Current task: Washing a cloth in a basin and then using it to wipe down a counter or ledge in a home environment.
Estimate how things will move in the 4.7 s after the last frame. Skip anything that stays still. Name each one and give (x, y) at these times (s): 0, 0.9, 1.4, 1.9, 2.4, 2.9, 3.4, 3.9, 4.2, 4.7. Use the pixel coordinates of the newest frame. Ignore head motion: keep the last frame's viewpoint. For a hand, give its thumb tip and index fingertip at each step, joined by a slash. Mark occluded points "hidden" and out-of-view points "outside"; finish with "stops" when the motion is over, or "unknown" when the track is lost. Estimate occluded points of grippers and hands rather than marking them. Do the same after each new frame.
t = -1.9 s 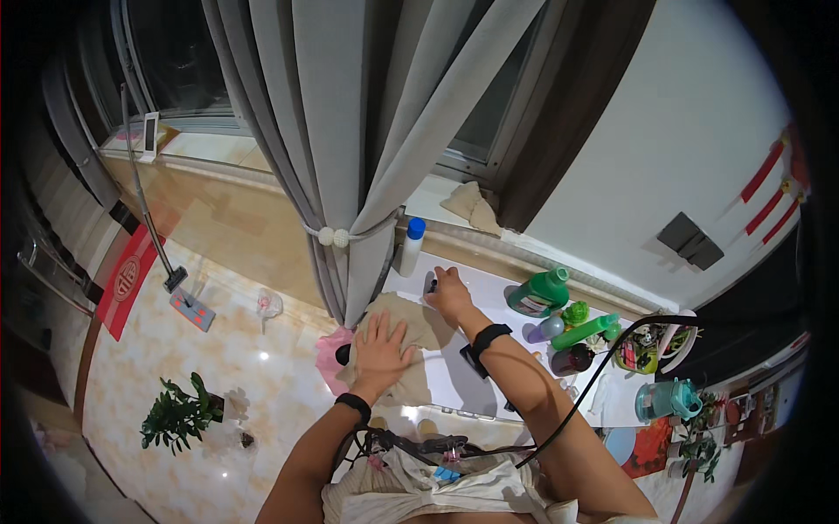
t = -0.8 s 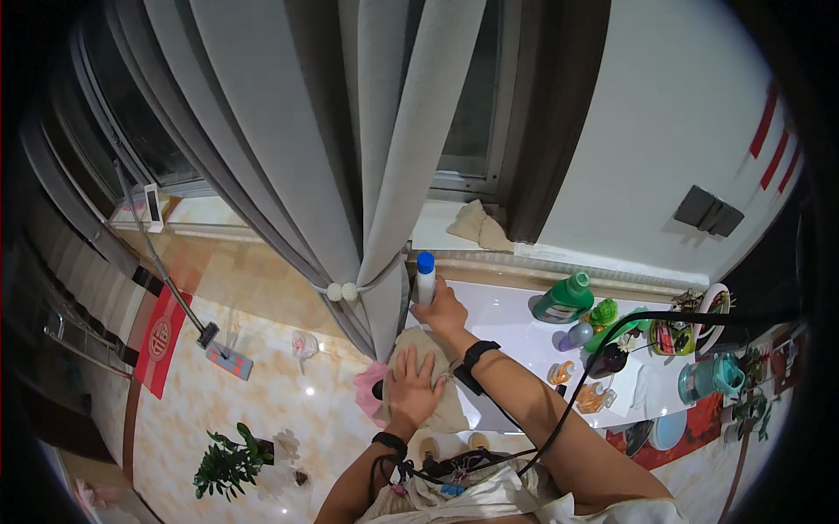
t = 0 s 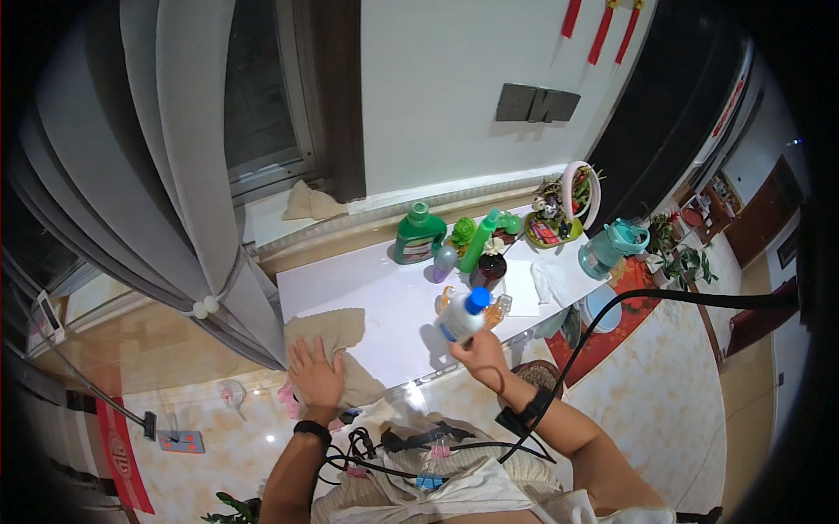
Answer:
beige cloth: (330, 348) (330, 348) (330, 348) (330, 348) (325, 353) (357, 302) (323, 311) (310, 336) (319, 378) (349, 339)
white bottle with blue cap: (464, 317) (540, 283) (520, 288) stops
left hand: (337, 353)/(316, 336) (325, 353)/(305, 334) (326, 353)/(307, 336) (325, 352)/(307, 334) (337, 335)/(311, 319) (385, 288)/(379, 266) (326, 287)/(309, 271) (311, 327)/(294, 311) (314, 380)/(305, 362) (292, 325)/(284, 313)
right hand: (450, 343)/(461, 328) (521, 304)/(531, 297) (503, 313)/(512, 292) (522, 310)/(532, 283) (538, 333)/(539, 315) (526, 351)/(528, 334) (511, 353)/(512, 339) (501, 350)/(498, 339) (488, 346)/(481, 338) (490, 351)/(484, 342)

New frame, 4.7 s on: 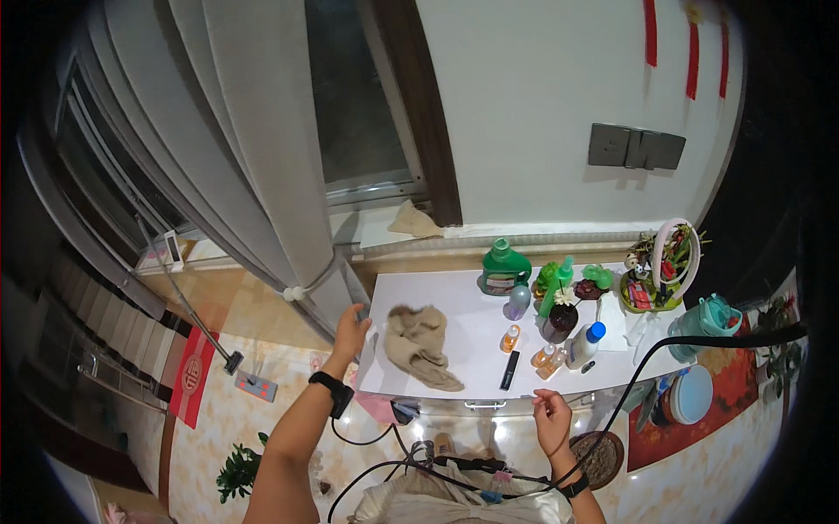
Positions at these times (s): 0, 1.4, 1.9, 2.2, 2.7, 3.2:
beige cloth: (419, 345) (460, 266) (416, 301) (407, 303) (454, 302) (463, 321)
left hand: (377, 318)/(374, 306) (461, 264)/(449, 250) (405, 279)/(393, 268) (423, 291)/(415, 278) (472, 304)/(476, 279) (474, 340)/(492, 317)
right hand: (539, 401)/(537, 391) (560, 416)/(560, 408) (556, 412)/(555, 407) (553, 418)/(552, 410) (551, 429)/(550, 420) (546, 429)/(545, 420)

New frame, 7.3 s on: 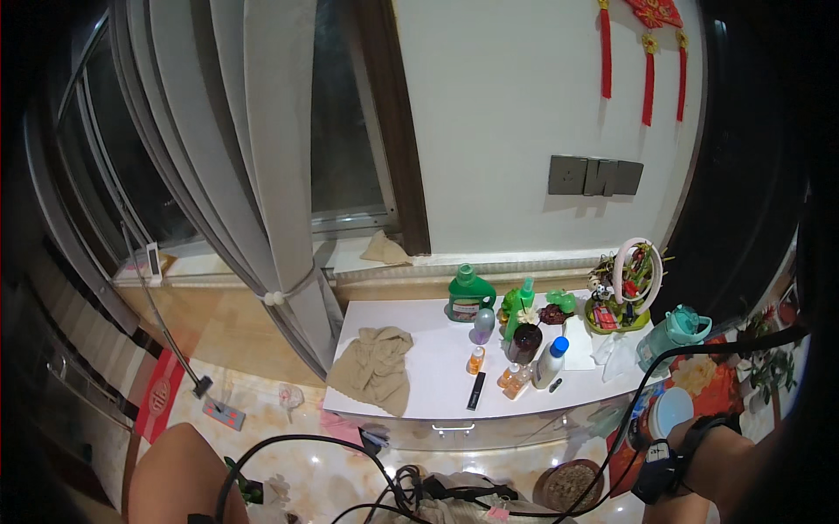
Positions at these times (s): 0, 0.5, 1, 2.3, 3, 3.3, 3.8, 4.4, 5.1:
beige cloth: (374, 367) (374, 367) (376, 360) (416, 375) (349, 388) (313, 409) (359, 362) (413, 386) (420, 384)
slim black rectangular box: (476, 390) (476, 390) (476, 390) (476, 390) (476, 390) (476, 390) (484, 394) (485, 394) (383, 398)

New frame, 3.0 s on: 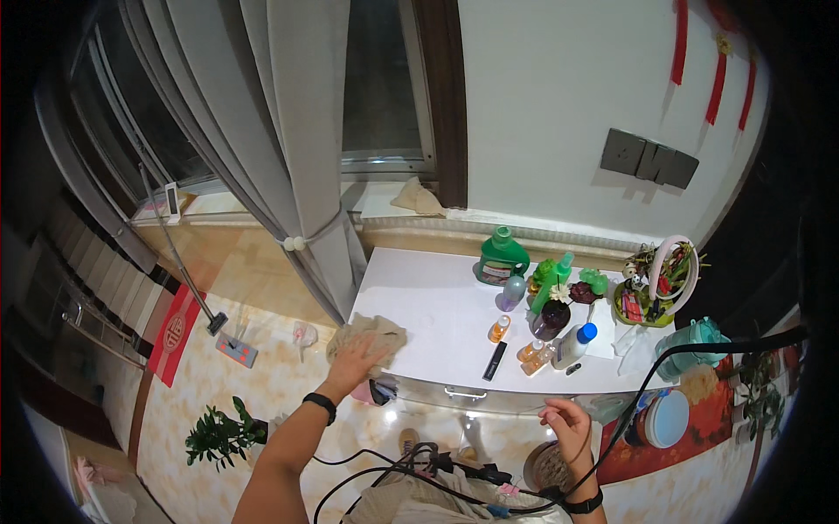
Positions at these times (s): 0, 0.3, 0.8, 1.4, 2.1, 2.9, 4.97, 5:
beige cloth: (367, 342) (328, 362) (379, 315) (432, 347) (440, 348) (434, 344) (411, 333) (410, 332)
slim black rectangular box: (494, 360) (494, 360) (502, 366) (505, 369) (401, 360) (398, 311) (397, 344) (395, 346)
left hand: (368, 362)/(392, 346) (331, 351)/(333, 330) (408, 328)/(408, 300) (459, 389)/(472, 355) (397, 353)/(405, 357) (399, 308)/(403, 310) (396, 325)/(411, 339) (395, 326)/(409, 344)
right hand: (550, 410)/(547, 398) (500, 386)/(508, 372) (501, 378)/(514, 369) (504, 386)/(501, 375) (427, 366)/(430, 355) (497, 334)/(494, 338) (429, 343)/(421, 323) (423, 347)/(413, 327)

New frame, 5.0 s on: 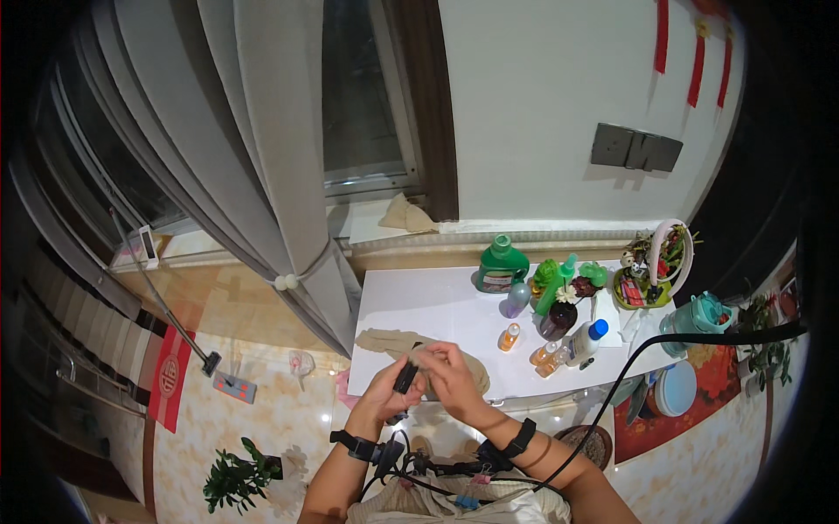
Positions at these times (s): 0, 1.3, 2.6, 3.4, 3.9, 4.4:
slim black rectangular box: (408, 373) (402, 351) (416, 365) (381, 301) (373, 274) (371, 275)
left hand: (403, 352)/(420, 368) (397, 340)/(395, 327) (409, 349)/(407, 348) (390, 310)/(380, 301) (380, 282)/(372, 275) (379, 283)/(370, 276)
right hand: (436, 369)/(422, 351) (444, 375)/(428, 363) (430, 371)/(428, 353) (463, 377)/(461, 359) stops

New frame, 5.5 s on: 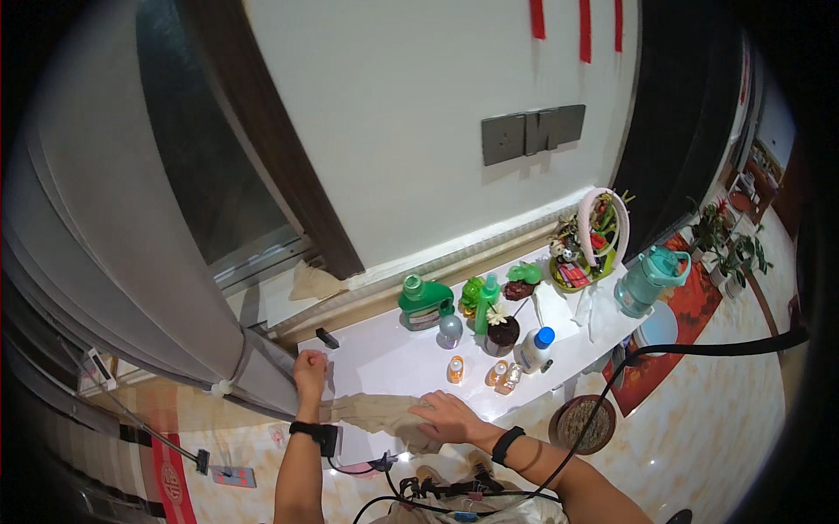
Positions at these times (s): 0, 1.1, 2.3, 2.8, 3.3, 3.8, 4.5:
beige cloth: (389, 417) (389, 417) (346, 425) (371, 422) (370, 419) (365, 425) (335, 426)
white bottle with blue cap: (535, 350) (530, 350) (352, 428) (347, 423) (340, 420) (344, 437) (359, 447)
left hand: (324, 354)/(317, 354) (533, 358)/(522, 325) (364, 422)/(352, 398) (362, 416)/(350, 396) (354, 410)/(339, 384) (357, 430)/(340, 393) (370, 426)/(325, 391)
right hand: (423, 423)/(413, 407) (403, 422)/(394, 404) (354, 413)/(349, 406) (363, 381)/(365, 378) (368, 380)/(369, 375) (354, 403)/(351, 395) (357, 431)/(340, 427)

